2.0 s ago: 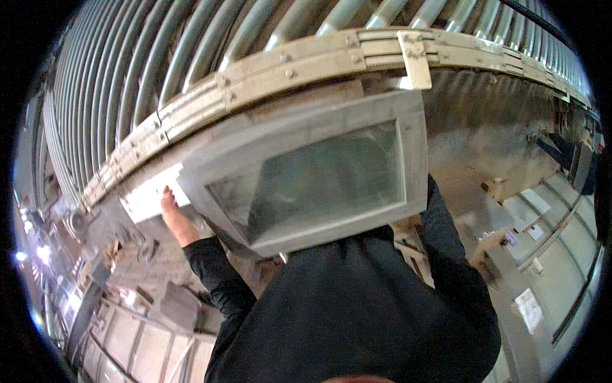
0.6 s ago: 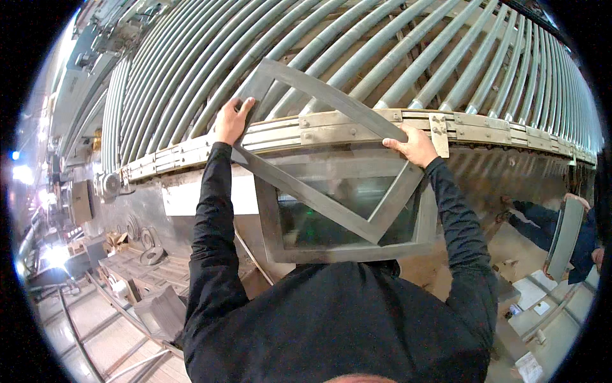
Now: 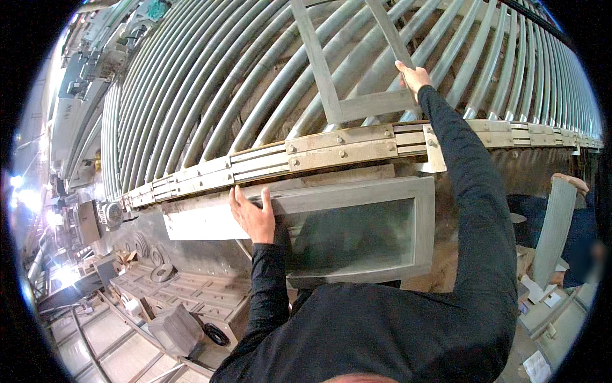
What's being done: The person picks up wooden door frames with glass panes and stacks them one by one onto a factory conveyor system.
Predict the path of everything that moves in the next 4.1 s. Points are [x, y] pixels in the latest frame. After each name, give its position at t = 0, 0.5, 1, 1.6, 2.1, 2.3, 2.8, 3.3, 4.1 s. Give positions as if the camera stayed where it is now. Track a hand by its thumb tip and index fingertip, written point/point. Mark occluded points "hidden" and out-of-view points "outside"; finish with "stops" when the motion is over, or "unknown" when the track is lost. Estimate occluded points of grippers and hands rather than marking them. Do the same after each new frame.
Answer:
grey wooden door frame with glass pane: [359, 48] [508, 174] [508, 174] [508, 174] [508, 174] [508, 174] [508, 174] hidden hidden
grey wooden door frame with glass pane: [344, 235] [344, 235] [331, 237] [298, 214] [263, 191] [253, 169] [243, 77] [295, 94] [530, 152]
stack of grey glazed door frames: [555, 230] [555, 230] [555, 230] [555, 230] [555, 230] [555, 230] [555, 230] [555, 230] [410, 254]
left hand: [266, 190]/[236, 187] [267, 194]/[242, 189] [259, 224]/[240, 221] [211, 204]/[193, 205] [207, 210]/[225, 201] [216, 185]/[231, 180] [208, 75]/[222, 80] [251, 76]/[254, 78] [298, 168]/[315, 164]
right hand: [396, 63]/[404, 74] [423, 81]/[436, 70] [402, 232]/[430, 212] [328, 178]/[342, 162] [310, 145]/[327, 143] [314, 150]/[329, 139] [424, 297]/[424, 297] [444, 351]/[438, 343] [460, 293]/[474, 279]

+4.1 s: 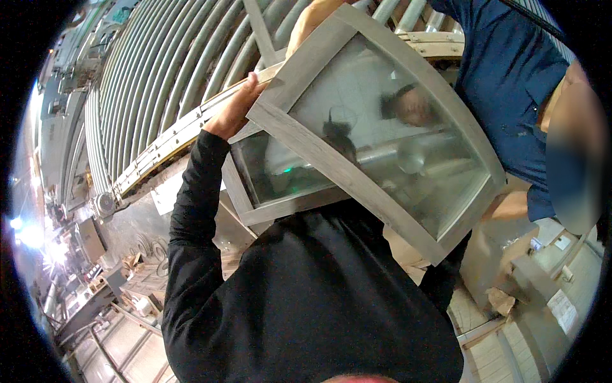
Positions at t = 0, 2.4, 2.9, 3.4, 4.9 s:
stack of grey glazed door frames: [382, 134] [297, 166] [311, 164] [302, 152] [300, 162]
grey wooden door frame with glass pane: hidden hidden hidden [288, 132] outside
right hand: [464, 207]/[475, 191] [409, 83]/[383, 73] [413, 82]/[403, 73] [433, 99]/[412, 90] outside

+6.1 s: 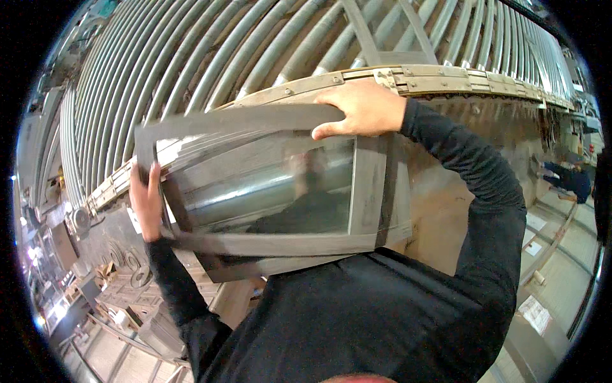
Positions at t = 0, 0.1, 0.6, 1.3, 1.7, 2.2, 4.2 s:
grey wooden door frame with glass pane: [260, 182] [255, 162] [248, 47] [189, 51] [218, 55] [510, 44] [510, 44]
grey wooden door frame with glass pane: hidden hidden [285, 200] [285, 200] [285, 200] [285, 200] [140, 77]
left hand: [154, 166]/[139, 162] [148, 130]/[132, 128] [141, 124]/[149, 121] [153, 85]/[155, 96] [176, 88]/[168, 91] [161, 195]/[155, 190] [124, 96]/[133, 96]
right hand: [319, 132]/[321, 100] [305, 122]/[308, 94] [290, 26]/[298, 34] [243, 256]/[216, 255] [311, 266]/[294, 260] [387, 189]/[395, 162] [445, 181]/[436, 178]

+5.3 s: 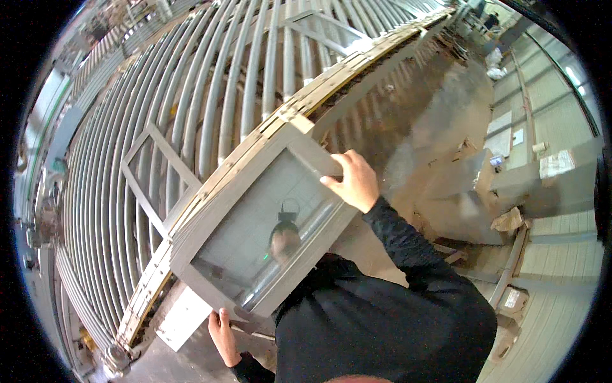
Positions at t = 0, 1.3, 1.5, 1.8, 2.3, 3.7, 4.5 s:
grey wooden door frame with glass pane: [266, 225] [168, 221] [149, 219] [123, 216] [123, 217] [317, 44] [317, 44]
grey wooden door frame with glass pane: hidden [271, 230] [271, 230] [271, 230] [271, 230] [218, 285] [126, 299]
left hand: [220, 309]/[219, 308] [181, 289]/[172, 275] [145, 272]/[141, 264] [113, 245]/[113, 241] [110, 245]/[109, 242] [189, 361]/[187, 334] [135, 321]/[137, 310]
right hand: [325, 178]/[336, 157] [224, 246]/[215, 224] [232, 265]/[222, 253] [321, 188]/[325, 190] [368, 168]/[374, 169] [290, 250]/[297, 233] [278, 253]/[281, 250]

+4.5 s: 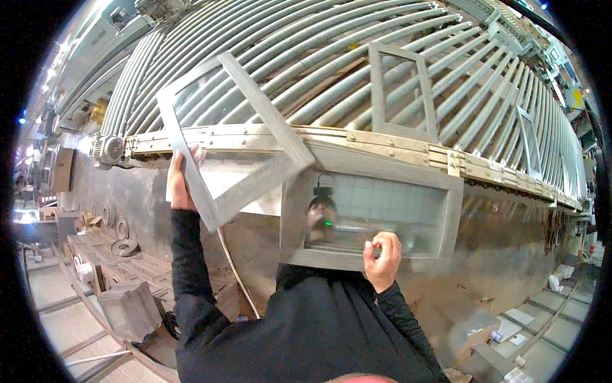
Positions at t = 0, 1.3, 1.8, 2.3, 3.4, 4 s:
grey wooden door frame with glass pane: [229, 139] [505, 132] stops
grey wooden door frame with glass pane: [375, 215] [375, 215] [375, 215] [376, 213] [320, 134] [278, 75]
left hand: [178, 152]/[189, 145] [265, 91]/[256, 74] [292, 139]/[290, 126] [277, 242]/[269, 245] [187, 136]/[215, 121] [252, 104]/[262, 110]
right hand: [370, 243]/[377, 244] [382, 245]/[385, 249] [380, 241]/[386, 242] [423, 218]/[441, 201] [384, 131]/[399, 129] [322, 85]/[336, 90]

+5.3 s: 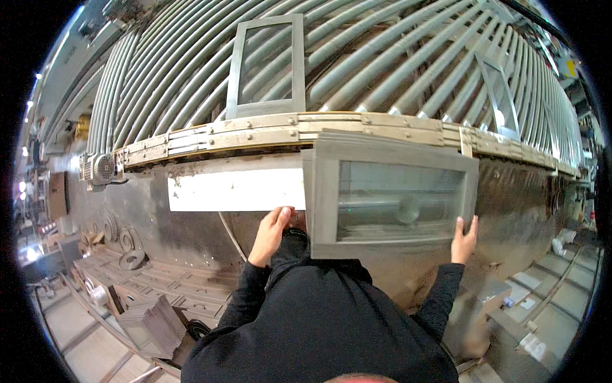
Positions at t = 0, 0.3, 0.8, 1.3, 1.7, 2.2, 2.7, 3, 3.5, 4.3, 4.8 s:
grey wooden door frame with glass pane: [397, 201] [364, 197] [301, 195] [260, 180] [202, 82] [202, 64] [236, 66] stops
grey wooden door frame with glass pane: hidden hidden [397, 200] [397, 200] [397, 200] [397, 200] [397, 200] [397, 200] [396, 195] [383, 206] [387, 208]
left hand: [285, 209]/[291, 210] [275, 234]/[278, 228] [286, 232]/[284, 217] [227, 216]/[231, 207] [175, 90]/[180, 92] [172, 70]/[172, 75] [244, 79]/[236, 70] [258, 139]/[259, 135] [283, 233]/[283, 224] [283, 230]/[269, 217] [252, 223]/[249, 206]
right hand: [461, 218]/[474, 216] [432, 224]/[451, 219] [368, 251]/[387, 237] [343, 236]/[355, 227] [353, 222]/[360, 226] [360, 228]/[365, 234] [357, 229]/[362, 233] [370, 227]/[367, 228] [450, 210]/[472, 207] [433, 223]/[451, 226] [456, 225]/[444, 221]

